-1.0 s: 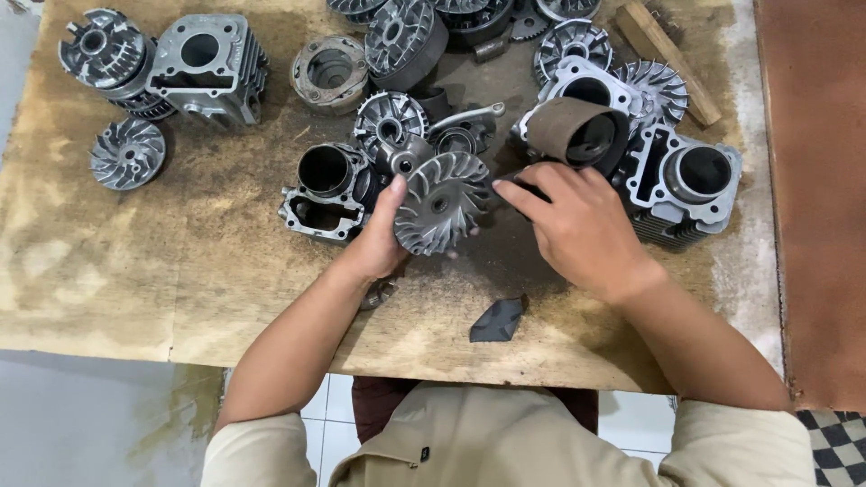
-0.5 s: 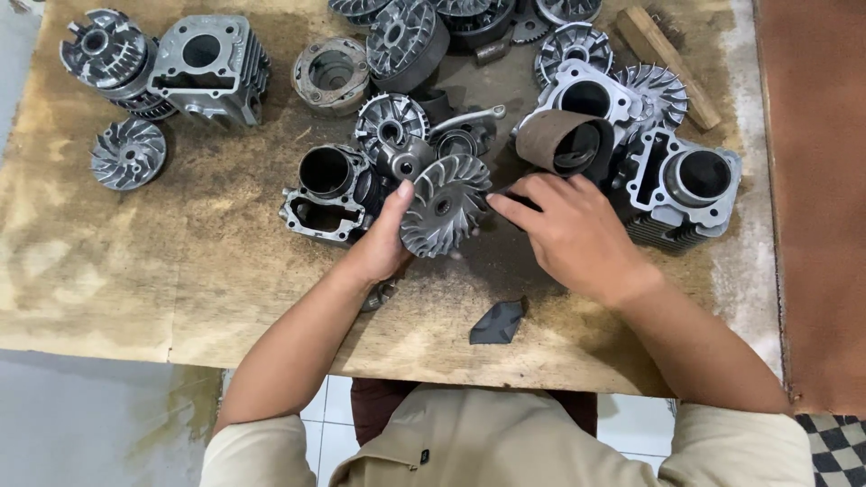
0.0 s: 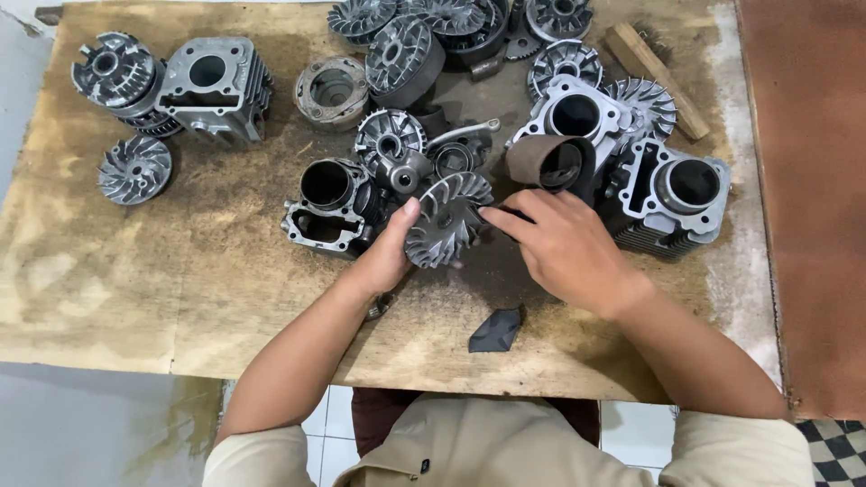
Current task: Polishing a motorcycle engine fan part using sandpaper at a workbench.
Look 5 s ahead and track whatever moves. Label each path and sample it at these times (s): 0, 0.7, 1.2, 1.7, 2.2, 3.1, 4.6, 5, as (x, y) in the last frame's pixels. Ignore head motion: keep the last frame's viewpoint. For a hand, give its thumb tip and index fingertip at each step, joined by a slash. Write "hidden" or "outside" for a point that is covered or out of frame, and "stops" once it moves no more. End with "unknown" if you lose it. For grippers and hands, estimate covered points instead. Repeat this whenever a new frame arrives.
round finned metal fan: (448, 219) (444, 215) (423, 196) (439, 206) (428, 200) (447, 220) (418, 210) (423, 214)
curled brown sandpaper sheet: (545, 168) (546, 170) (548, 172) (540, 175) (545, 184) (534, 208) (511, 235) (506, 238)
left hand: (412, 198)/(455, 189) (402, 189)/(451, 174) (362, 182)/(411, 158) (386, 188)/(439, 165) (364, 191)/(412, 158) (397, 220)/(443, 191) (353, 216)/(395, 169) (354, 235)/(398, 186)
right hand: (525, 229)/(489, 215) (527, 232)/(490, 212) (528, 230)/(501, 211) (521, 234)/(490, 214) (519, 238)/(490, 218) (505, 241)/(490, 219) (502, 261)/(485, 240) (499, 261)/(482, 240)

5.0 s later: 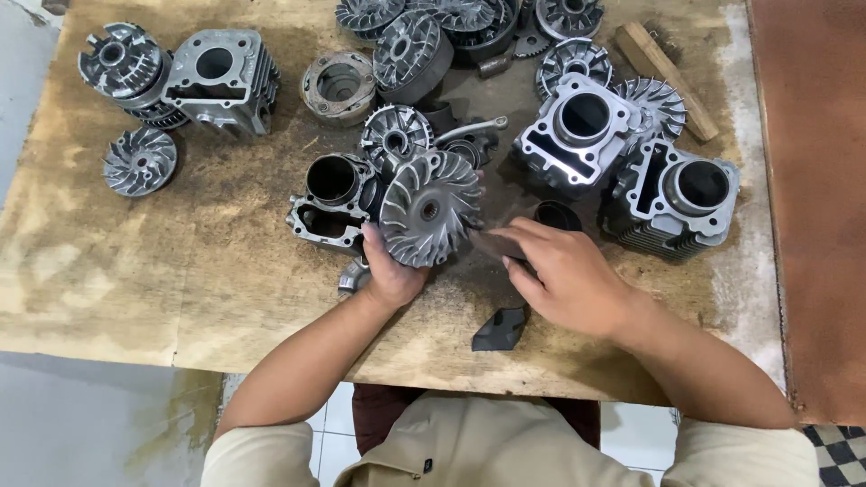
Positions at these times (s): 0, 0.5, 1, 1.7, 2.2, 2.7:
curled brown sandpaper sheet: (516, 234) (512, 235) (502, 239) (498, 243) (492, 243) (490, 251)
left hand: (361, 228)/(406, 180) (377, 225)/(416, 185) (355, 220)/(393, 164) (367, 209)/(409, 169) (370, 212)/(413, 171) (362, 217)/(404, 161)
right hand: (508, 258)/(491, 236) (507, 257)/(486, 237) (503, 257)/(483, 236) (497, 263)/(474, 241) (496, 258)/(476, 236) (499, 275)/(483, 258)

